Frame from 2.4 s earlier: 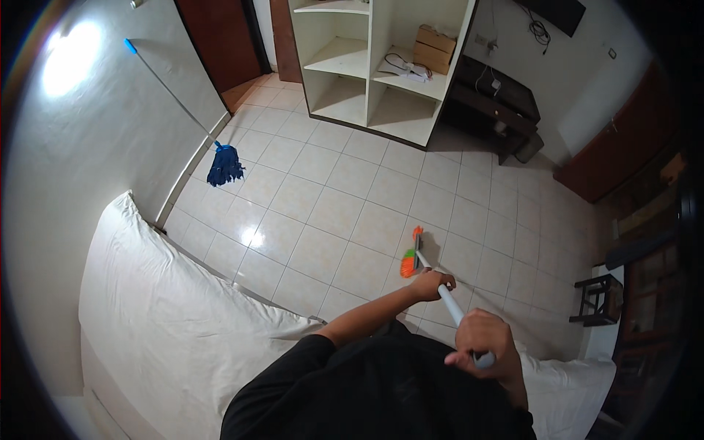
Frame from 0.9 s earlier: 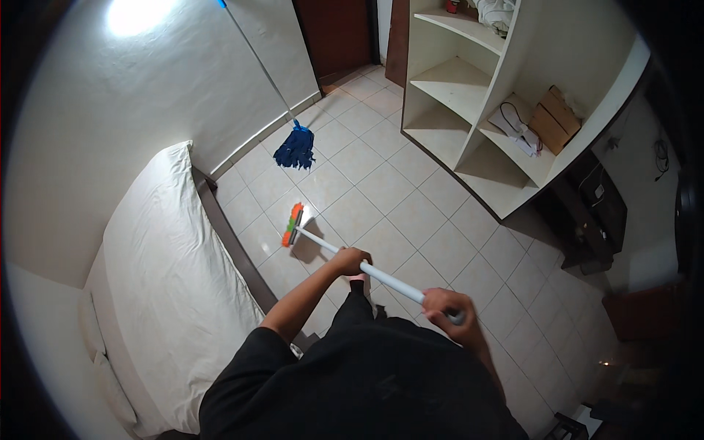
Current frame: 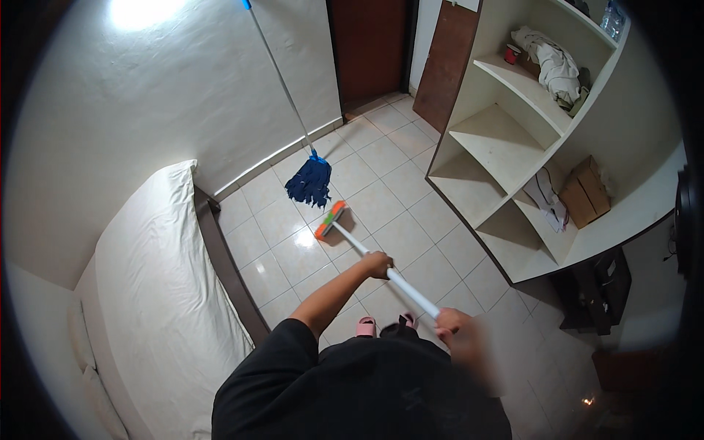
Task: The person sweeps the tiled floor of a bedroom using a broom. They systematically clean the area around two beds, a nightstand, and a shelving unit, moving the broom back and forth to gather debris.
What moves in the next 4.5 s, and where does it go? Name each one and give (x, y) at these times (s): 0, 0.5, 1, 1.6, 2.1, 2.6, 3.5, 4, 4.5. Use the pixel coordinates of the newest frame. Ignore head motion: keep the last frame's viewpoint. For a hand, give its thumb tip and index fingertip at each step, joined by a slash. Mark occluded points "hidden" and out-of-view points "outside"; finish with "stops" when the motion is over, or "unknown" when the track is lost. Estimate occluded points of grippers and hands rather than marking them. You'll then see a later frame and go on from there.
broom with orange and green head and white handle: (360, 247) (475, 231) (417, 157) (476, 159) (397, 94) (393, 95) (386, 72) (406, 44) (408, 68)
left hand: (390, 282)/(394, 270) (481, 272)/(487, 269) (429, 191)/(430, 181) (496, 203)/(496, 200) (420, 135)/(420, 131) (420, 139)/(423, 138) (404, 105)/(403, 97) (419, 81)/(420, 74) (409, 102)/(410, 98)
right hand: (442, 332)/(447, 335) (535, 277)/(546, 268) (485, 180)/(491, 184) (537, 147)/(545, 151) (454, 100)/(461, 99) (425, 60)/(437, 65) (406, 56)/(410, 62) (431, 21)/(438, 27) (409, 61)/(416, 64)

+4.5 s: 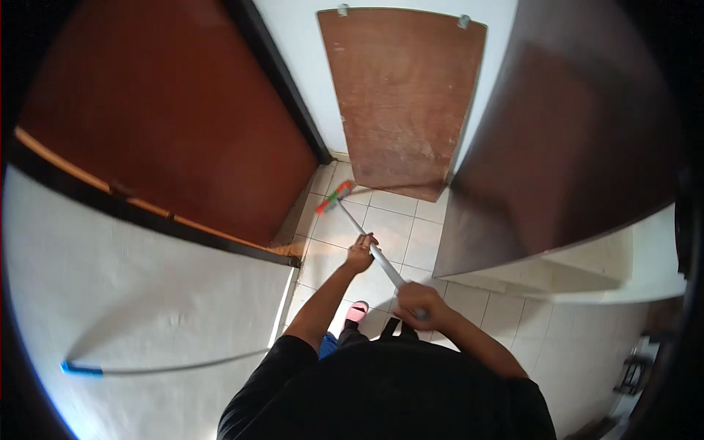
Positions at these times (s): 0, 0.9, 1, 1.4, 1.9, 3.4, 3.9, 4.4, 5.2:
broom with orange and green head and white handle: (360, 230) (401, 309) (400, 338) (393, 370) (435, 439) (533, 416) (537, 383) (393, 438) (417, 413)
left hand: (381, 252)/(378, 243) (403, 333)/(414, 328) (401, 363)/(409, 360) (392, 387)/(398, 385) (431, 416)/(441, 413) (507, 414)/(503, 405) (499, 393)/(501, 387) (324, 406)/(332, 410) (370, 395)/(380, 390)
right hand: (394, 309)/(410, 309) (361, 423)/(376, 433) outside outside outside outside (495, 405)/(496, 410) outside (325, 419)/(321, 412)

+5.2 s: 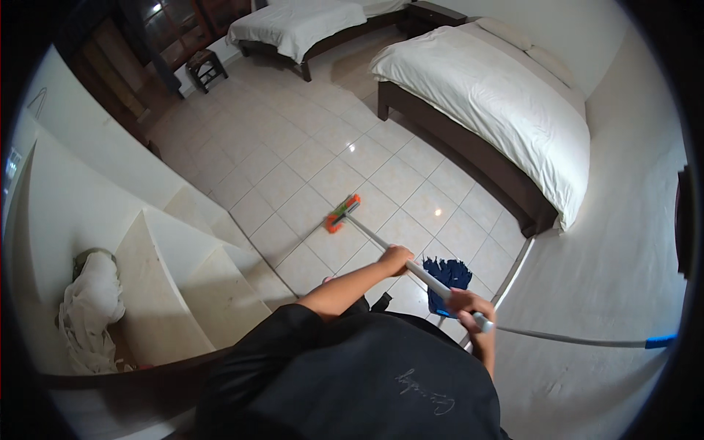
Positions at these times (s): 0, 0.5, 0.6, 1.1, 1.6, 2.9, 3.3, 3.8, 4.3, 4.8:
broom with orange and green head and white handle: (381, 243) (459, 238) (444, 225) (346, 175) (429, 157) (391, 132) (407, 101) (409, 78) (339, 84) (309, 95)
left hand: (418, 267)/(407, 266) (468, 282)/(459, 271) (462, 271)/(450, 264) (382, 217)/(371, 217) (454, 210)/(442, 206) (420, 165)/(416, 165) (446, 135)/(439, 134) (425, 106)/(417, 105) (372, 103)/(367, 103) (350, 96)/(348, 101)
right hand: (459, 316)/(461, 317) (434, 314)/(447, 306) (434, 299)/(449, 291) (405, 225)/(418, 228) (407, 192)/(428, 187) (474, 112)/(475, 126) (500, 70)/(500, 84) (400, 54)/(409, 54) (401, 49)/(398, 58) (349, 21)/(354, 29)

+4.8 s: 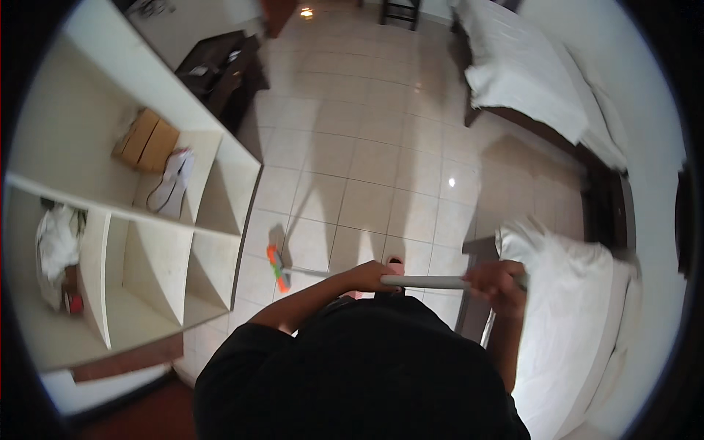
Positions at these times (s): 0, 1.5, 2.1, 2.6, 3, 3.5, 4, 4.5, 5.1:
broom with orange and green head and white handle: (329, 275) (354, 240) (287, 284) (255, 176) (240, 139) (253, 164) (267, 104) (282, 121) (314, 46)
left hand: (396, 294)/(394, 287) (391, 219)/(389, 211) (324, 254)/(317, 243) (304, 169)/(303, 158) (310, 136)/(306, 125) (324, 164)/(328, 152) (330, 112)/(327, 107) (329, 135)/(330, 133) (357, 69)/(355, 67)
right hand: (504, 286)/(491, 297) (456, 191)/(463, 197) (366, 197)/(374, 200) (286, 97)/(301, 109) (281, 70)/(303, 69) (259, 70)/(288, 79) (314, 25)/(336, 32) (337, 37)/(342, 44) outside

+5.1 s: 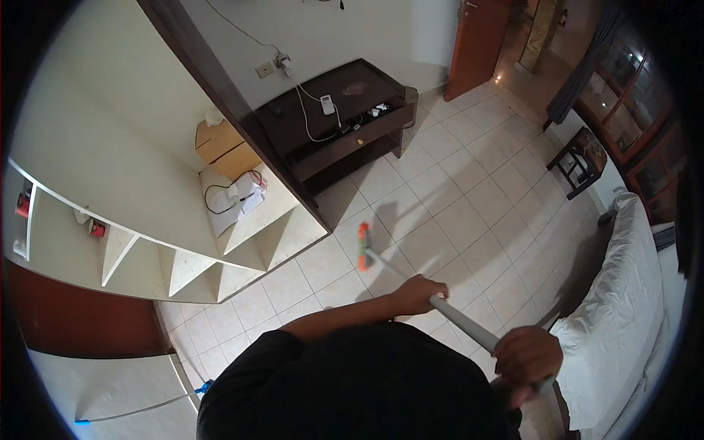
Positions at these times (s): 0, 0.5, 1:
broom with orange and green head and white handle: (400, 275) (444, 278) (395, 204)
left hand: (438, 302)/(440, 297) (442, 279)/(450, 276) (424, 241)/(430, 235)
right hand: (497, 396)/(509, 376) (446, 344)/(467, 337) (506, 268)/(492, 280)

